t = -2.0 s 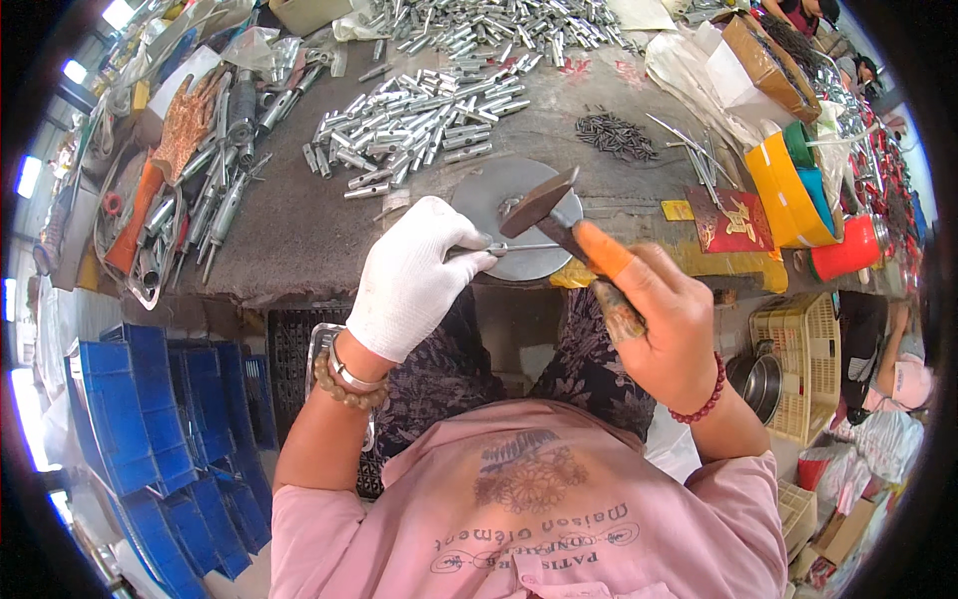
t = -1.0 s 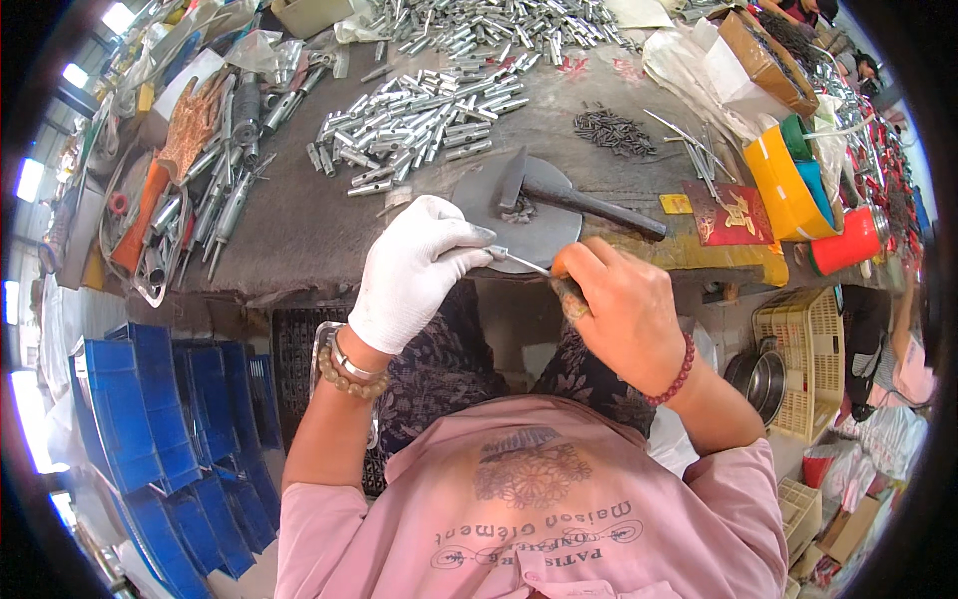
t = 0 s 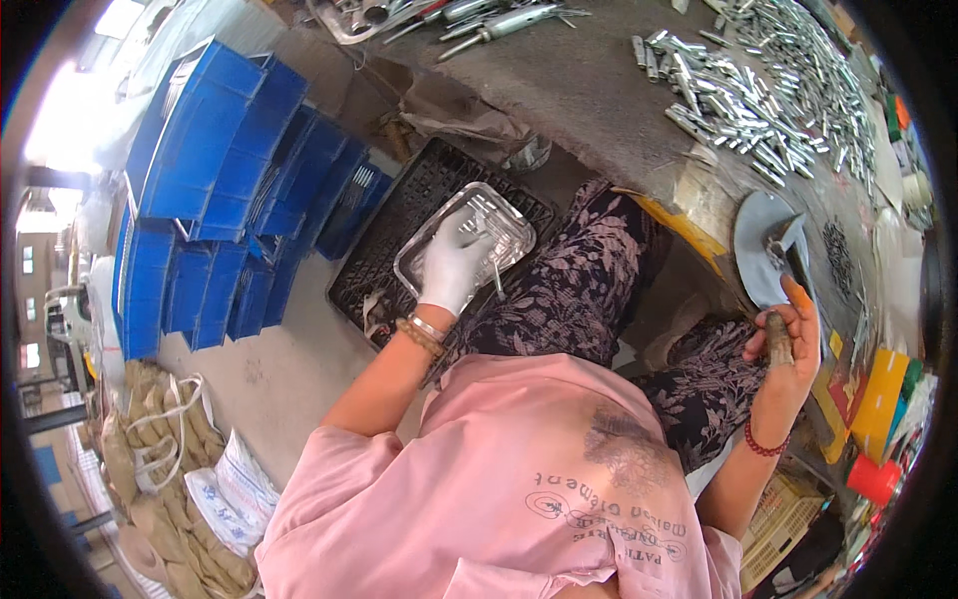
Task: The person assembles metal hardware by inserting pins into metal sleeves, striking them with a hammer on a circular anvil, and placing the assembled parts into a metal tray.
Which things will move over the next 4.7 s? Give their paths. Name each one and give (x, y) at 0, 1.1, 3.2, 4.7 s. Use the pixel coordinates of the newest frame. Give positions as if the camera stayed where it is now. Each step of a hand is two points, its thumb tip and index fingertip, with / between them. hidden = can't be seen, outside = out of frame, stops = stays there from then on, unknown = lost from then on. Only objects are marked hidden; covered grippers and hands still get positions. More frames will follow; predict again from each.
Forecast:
left hand: (489, 243)/(469, 212) (608, 120)/(612, 106) (712, 257)/(723, 243) (720, 258)/(730, 244)
right hand: (770, 325)/(782, 283) (745, 329)/(757, 291) (767, 291)/(768, 276) (787, 281)/(797, 268)

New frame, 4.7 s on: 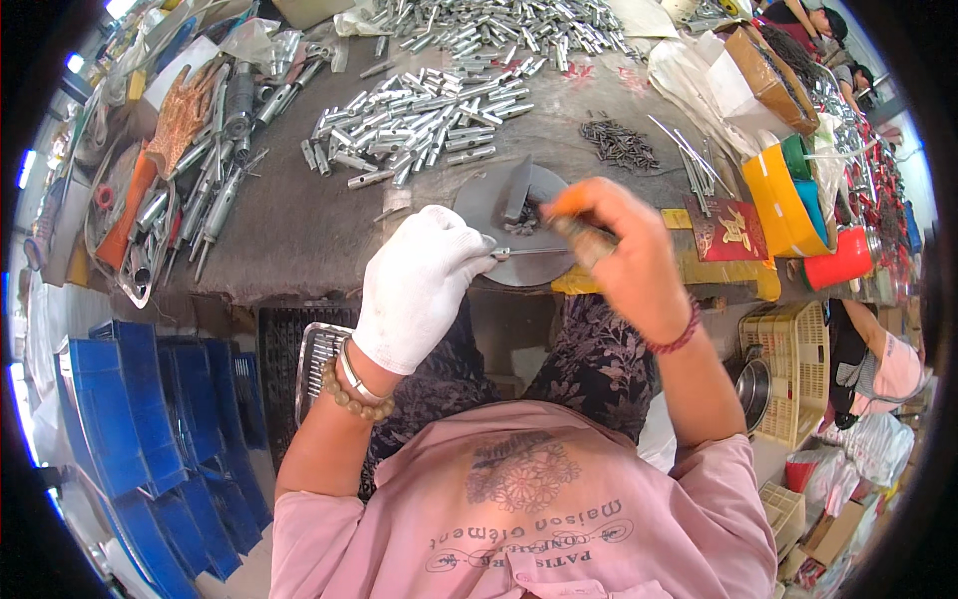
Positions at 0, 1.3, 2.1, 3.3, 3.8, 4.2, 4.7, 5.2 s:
silver metal sleeve: (497, 253) (500, 252) (497, 255) (367, 298) hidden hidden hidden hidden
thin metal rod: (539, 252) (545, 249) (542, 251) (405, 346) hidden hidden hidden hidden
left hand: (483, 267)/(480, 250) (479, 265)/(478, 246) (477, 267)/(478, 247) (379, 326)/(348, 297) (332, 398)/(320, 398) (295, 381)/(291, 384) (358, 198)/(355, 174) (350, 191)/(350, 158)
right hand: (565, 227)/(564, 209) (584, 231)/(563, 189) (607, 254)/(571, 207) (557, 325)/(537, 279) (581, 294)/(553, 255) (565, 303)/(544, 273) (540, 352)/(515, 321) (699, 216)/(713, 200)

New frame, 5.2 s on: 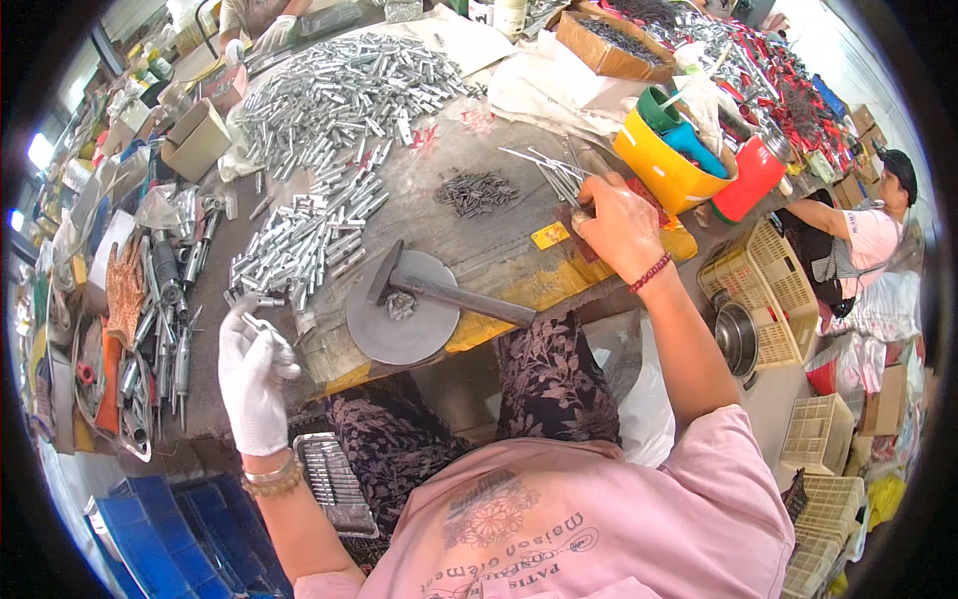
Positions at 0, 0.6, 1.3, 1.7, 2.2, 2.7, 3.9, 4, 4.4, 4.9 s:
silver metal sleeve: (263, 328) (376, 336) (386, 340) stops
thin metal rod: hidden (589, 177) (428, 326) (406, 333) (405, 336) (427, 324) hidden hidden hidden hidden
left hand: (266, 331)/(259, 302) (369, 352)/(364, 332) (381, 355)/(377, 340) (380, 359)/(375, 342) (379, 357)/(375, 343) (380, 358)/(376, 342) (382, 354)/(374, 343) (380, 355)/(373, 344) (384, 354)/(378, 343) (383, 350)/(374, 336)
right hand: (580, 216)/(588, 195) (617, 208)/(614, 191) (459, 325)/(437, 320) (437, 328)/(430, 327) (434, 313)/(420, 314) (484, 218)/(472, 209) (400, 320)/(358, 310) (395, 329)/(347, 312) (409, 324)/(359, 302) (394, 343)/(349, 327)

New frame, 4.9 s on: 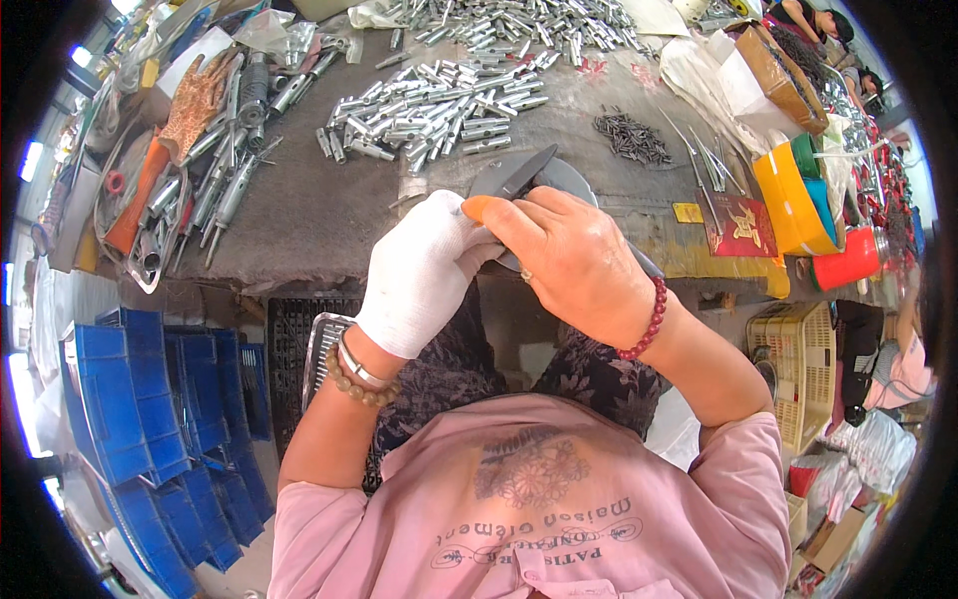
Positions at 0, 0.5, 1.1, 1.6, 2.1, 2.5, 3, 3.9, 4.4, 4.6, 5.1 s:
dark-handled hammer: (531, 175) (582, 195) (588, 201) (586, 215) stops
silver metal sleeve: (504, 241) (504, 241) (504, 240) (501, 249) (491, 255) (338, 323) hidden hidden hidden hidden hidden
thin metal rod: hidden (555, 247) (554, 239) (539, 272) (512, 311) (384, 363) hidden hidden hidden hidden hidden
silver metal sleeve: hidden hidden hidden hidden hidden hidden hidden hidden (364, 152) (420, 211) (497, 242)
left hand: (489, 250)/(488, 230) (489, 253)/(485, 239) (485, 255)/(482, 237) (490, 258)/(491, 227) (484, 282)/(458, 232) (351, 340)/(328, 320) (339, 392)/(327, 392) (411, 166)/(396, 139) (360, 165)/(376, 130) (427, 214)/(429, 191) (486, 254)/(488, 236)
right hand: (516, 245)/(481, 207) (610, 239)/(596, 173) (626, 251)/(591, 198) (572, 307)/(571, 275) (525, 359)/(510, 326) (532, 359)/(504, 324) (530, 356)/(498, 332) (515, 372)/(493, 340) (712, 210)/(721, 175) (716, 223)/(723, 185) (577, 269)/(576, 249)

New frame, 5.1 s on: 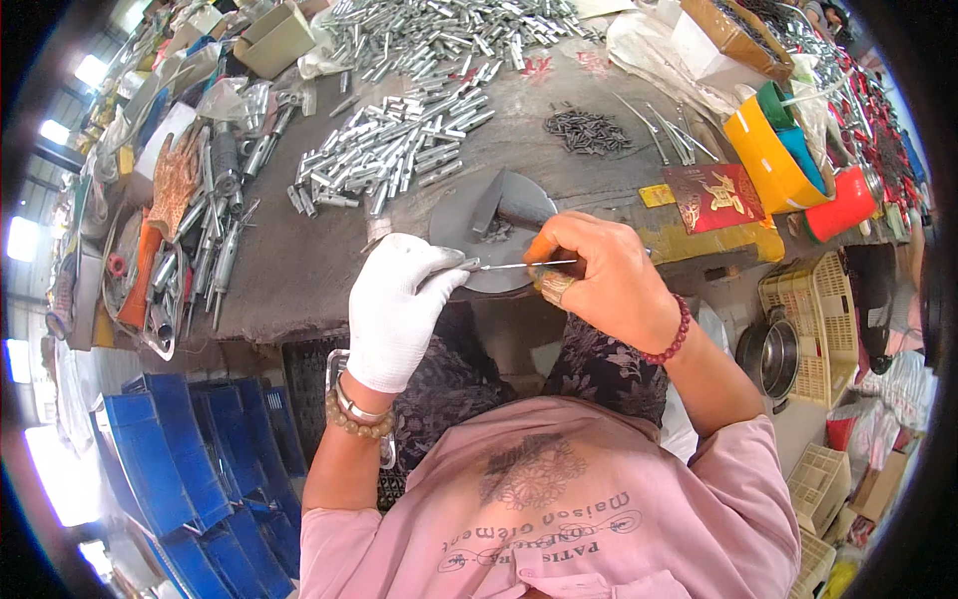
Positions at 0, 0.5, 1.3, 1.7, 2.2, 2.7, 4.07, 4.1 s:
thin metal rod: (528, 265) (506, 262) (514, 259) (516, 258) hidden hidden (517, 253) (517, 252)
right hand: (545, 278)/(540, 259) (552, 273)/(543, 267) (609, 169)/(599, 155) (585, 161)/(579, 146) (481, 249)/(427, 215) (499, 251)/(431, 202) (576, 245)/(523, 205) (577, 239)/(525, 205)

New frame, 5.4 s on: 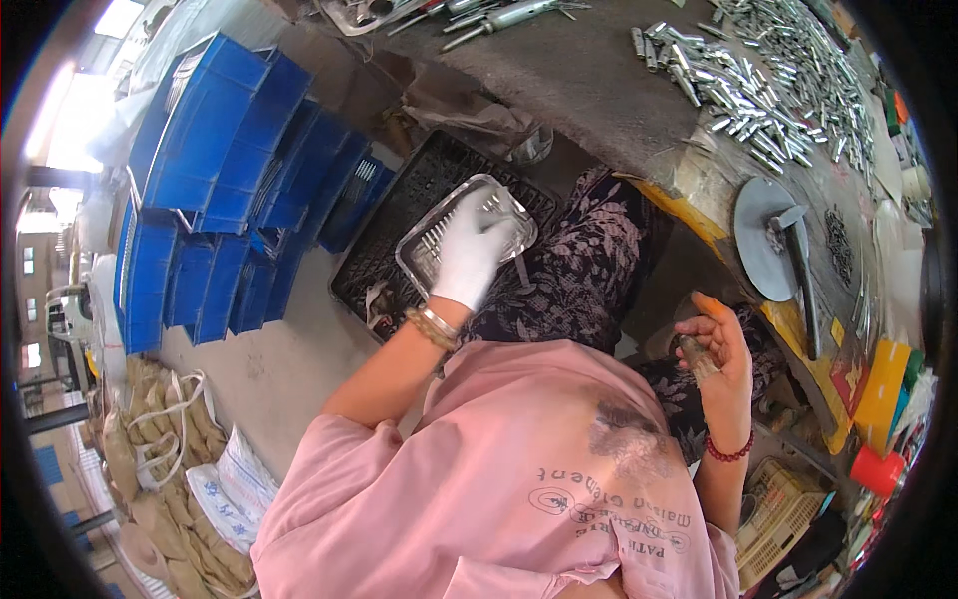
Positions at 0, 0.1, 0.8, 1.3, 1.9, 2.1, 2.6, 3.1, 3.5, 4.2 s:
silver metal sleeve: hidden hidden hidden hidden (635, 88) (700, 170) (723, 217) (728, 226) (732, 232) (727, 235)
thin metal rod: hidden hidden hidden hidden hidden hidden (871, 296) (845, 280) (775, 264) (750, 257)
left hand: (511, 225)/(495, 194) (464, 232)/(450, 210) (421, 234)/(412, 229) (617, 64)/(607, 11) (625, 97)/(637, 76) (689, 176)/(703, 158) (713, 222)/(727, 215) (718, 234)/(733, 220) (718, 238)/(728, 225) (712, 239)/(724, 224)
right hand: (681, 348)/(693, 299) (680, 349)/(689, 301) (672, 349)/(673, 306) (662, 354)/(663, 309) (811, 341)/(828, 315) (850, 300)/(866, 287) (864, 323)/(870, 306) (841, 288)/(847, 270) (791, 300)/(791, 282) (762, 291)/(768, 284)

